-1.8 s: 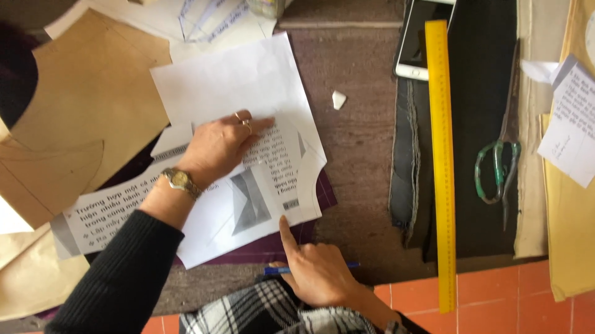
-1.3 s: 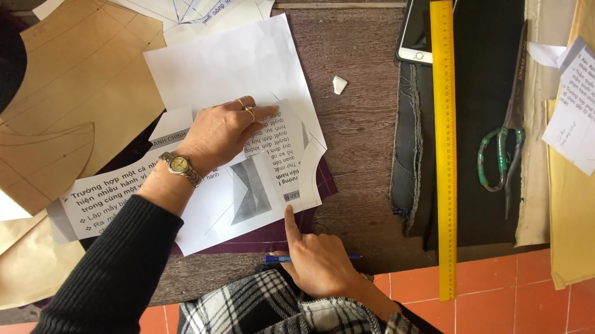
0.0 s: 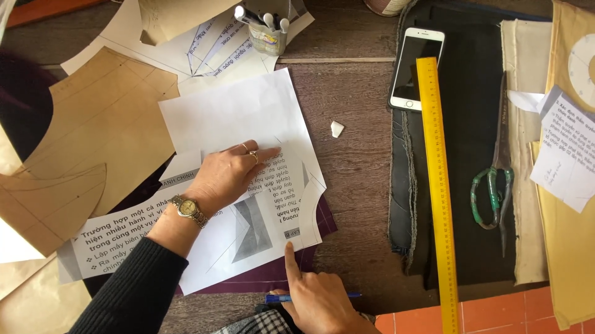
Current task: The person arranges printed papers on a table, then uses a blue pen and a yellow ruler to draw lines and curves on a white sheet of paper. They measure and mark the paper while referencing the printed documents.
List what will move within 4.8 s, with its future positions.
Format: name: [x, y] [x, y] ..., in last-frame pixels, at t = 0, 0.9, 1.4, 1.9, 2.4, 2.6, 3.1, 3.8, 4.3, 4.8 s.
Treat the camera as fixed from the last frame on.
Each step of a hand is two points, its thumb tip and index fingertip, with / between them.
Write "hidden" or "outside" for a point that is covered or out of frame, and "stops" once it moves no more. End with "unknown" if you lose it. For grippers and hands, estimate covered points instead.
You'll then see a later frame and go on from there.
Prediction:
left hand: [264, 166]/[276, 151] [256, 167]/[280, 153] [249, 172]/[278, 156] [249, 173]/[278, 158] [261, 169]/[272, 150] [256, 187]/[269, 168] [266, 254]/[275, 233] stops

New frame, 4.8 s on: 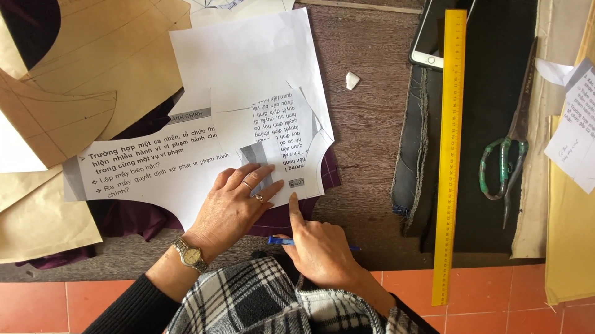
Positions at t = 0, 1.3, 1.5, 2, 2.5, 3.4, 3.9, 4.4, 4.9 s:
blue ballpoint pen: [313, 244] [315, 245] [315, 245] [315, 245] [317, 244] [359, 165] [348, 166] [347, 161] [347, 153]
left hand: [271, 200]/[281, 181] [273, 188]/[292, 162] [283, 175]/[304, 152] [296, 168]/[313, 136] [298, 189]/[314, 135] [297, 193]/[315, 132] [297, 194]/[315, 131] [295, 195]/[313, 135] [295, 194]/[313, 135]
right hand: [283, 245]/[292, 194] [283, 246]/[292, 193] [281, 247]/[292, 193] [284, 246]/[292, 195] [284, 244]/[293, 194] [337, 163]/[333, 154] [330, 162]/[327, 156] [330, 157]/[326, 153] [329, 150]/[325, 145]

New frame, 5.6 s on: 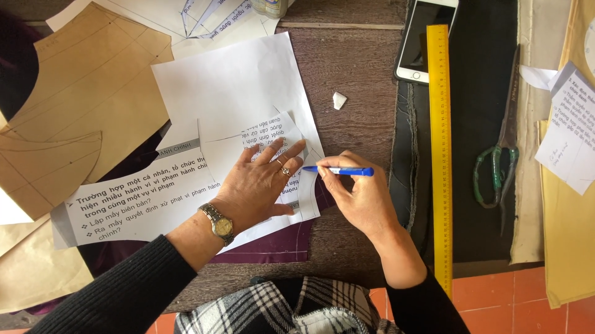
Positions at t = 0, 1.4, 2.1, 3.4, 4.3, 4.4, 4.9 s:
blue ballpoint pen: [338, 171] [352, 152] [351, 183] [331, 213] [323, 167] [322, 168] [338, 201]
left hand: [288, 216]/[301, 157] [290, 216]/[304, 153] [290, 217]/[304, 154] [289, 217]/[297, 162] [292, 217]/[290, 189] [292, 217]/[291, 193] [288, 220]/[292, 199]
right hand: [319, 169]/[316, 164] [334, 149]/[330, 148] [337, 178]/[328, 172] [318, 205]/[312, 199] [317, 177]/[303, 166] [318, 177]/[303, 167] [329, 202]/[319, 189]

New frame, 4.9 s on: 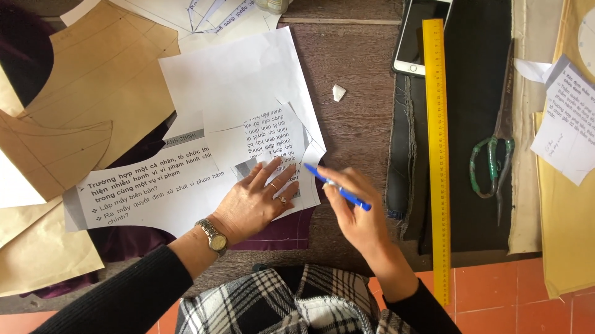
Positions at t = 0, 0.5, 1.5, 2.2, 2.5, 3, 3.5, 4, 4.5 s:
blue ballpoint pen: [337, 186] [330, 196] [329, 204] [332, 218] [335, 221] [386, 203] [392, 188] [384, 185] [355, 189]
printed paper pattern piece with bold text: [196, 182] [196, 182] [196, 182] [196, 182] [196, 182] [196, 182] [198, 185] [200, 190] [155, 198]
left hand: [290, 209]/[294, 188] [290, 206]/[293, 188] [269, 207]/[296, 199] [263, 211]/[297, 204] [262, 211]/[297, 204] [252, 178]/[248, 139] [187, 178]/[154, 132] [157, 178]/[149, 157] [106, 184]/[115, 185]
right hand: [329, 188]/[319, 175] [321, 194]/[314, 184] [319, 202]/[311, 193] [320, 215]/[315, 210] [322, 217]/[317, 215] [378, 192]/[370, 212] [379, 179]/[365, 194] [369, 183]/[359, 196] [331, 191]/[325, 167]

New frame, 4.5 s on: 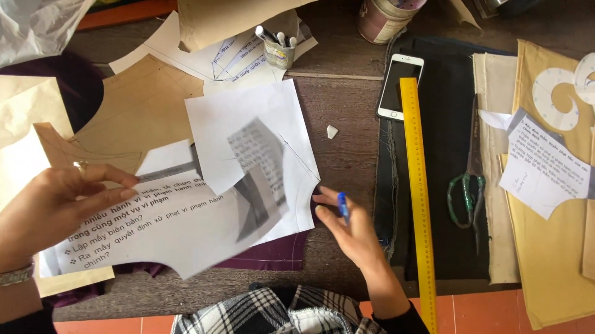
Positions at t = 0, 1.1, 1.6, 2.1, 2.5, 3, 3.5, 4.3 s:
blue ballpoint pen: [344, 210] [521, 211] [449, 207] [436, 214] [447, 233] [429, 229] [417, 223] [296, 231]
yellow ruler: [419, 210] [419, 210] [419, 210] [406, 203] [398, 201] [380, 201] [373, 194] [234, 204]
printed paper pattern piece with bold text: [172, 209] [509, 110] [454, 143] stops
white paper sheet with curved cutout: [251, 162] [251, 162] [251, 162] [251, 162] [249, 164] [256, 163] [235, 169] [237, 178]
left hand: [133, 194]/[139, 196] [218, 177]/[219, 169] [230, 197]/[231, 192] [223, 191]/[221, 182] [210, 166]/[197, 155] [208, 155]/[204, 153] [187, 187]/[186, 162] [250, 222]/[256, 208]
right hand: [322, 210]/[319, 191] [522, 176]/[522, 180] [421, 206]/[435, 204] [416, 221]/[423, 227] [421, 232]/[421, 234] [405, 227]/[401, 232] [392, 222]/[388, 229] [278, 232]/[287, 241]

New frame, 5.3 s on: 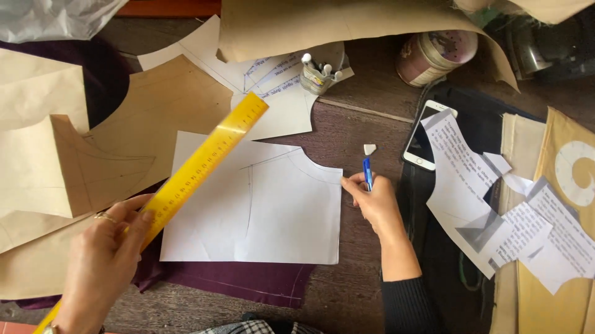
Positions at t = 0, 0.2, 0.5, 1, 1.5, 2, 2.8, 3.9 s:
blue ballpoint pen: [368, 174] [359, 174] [394, 174] [393, 170] [365, 163] [369, 164] stops
yellow ruler: [147, 220] [157, 218] [155, 220] [173, 204] [176, 211] [181, 206] stops
white paper sheet with curved cutout: [252, 201] [249, 201] [290, 208] [295, 204] stops
left hand: [146, 215]/[152, 201] [158, 210]/[165, 198] [169, 209]/[175, 191] [214, 190]/[216, 176] [217, 193]/[211, 188] stops
right hand: [343, 179]/[347, 187] [337, 182]/[341, 188] [378, 184]/[378, 194] [415, 163]/[369, 150] [337, 156]/[338, 151] [344, 155]/[343, 151] [346, 155]/[344, 153] [346, 159]/[343, 157]

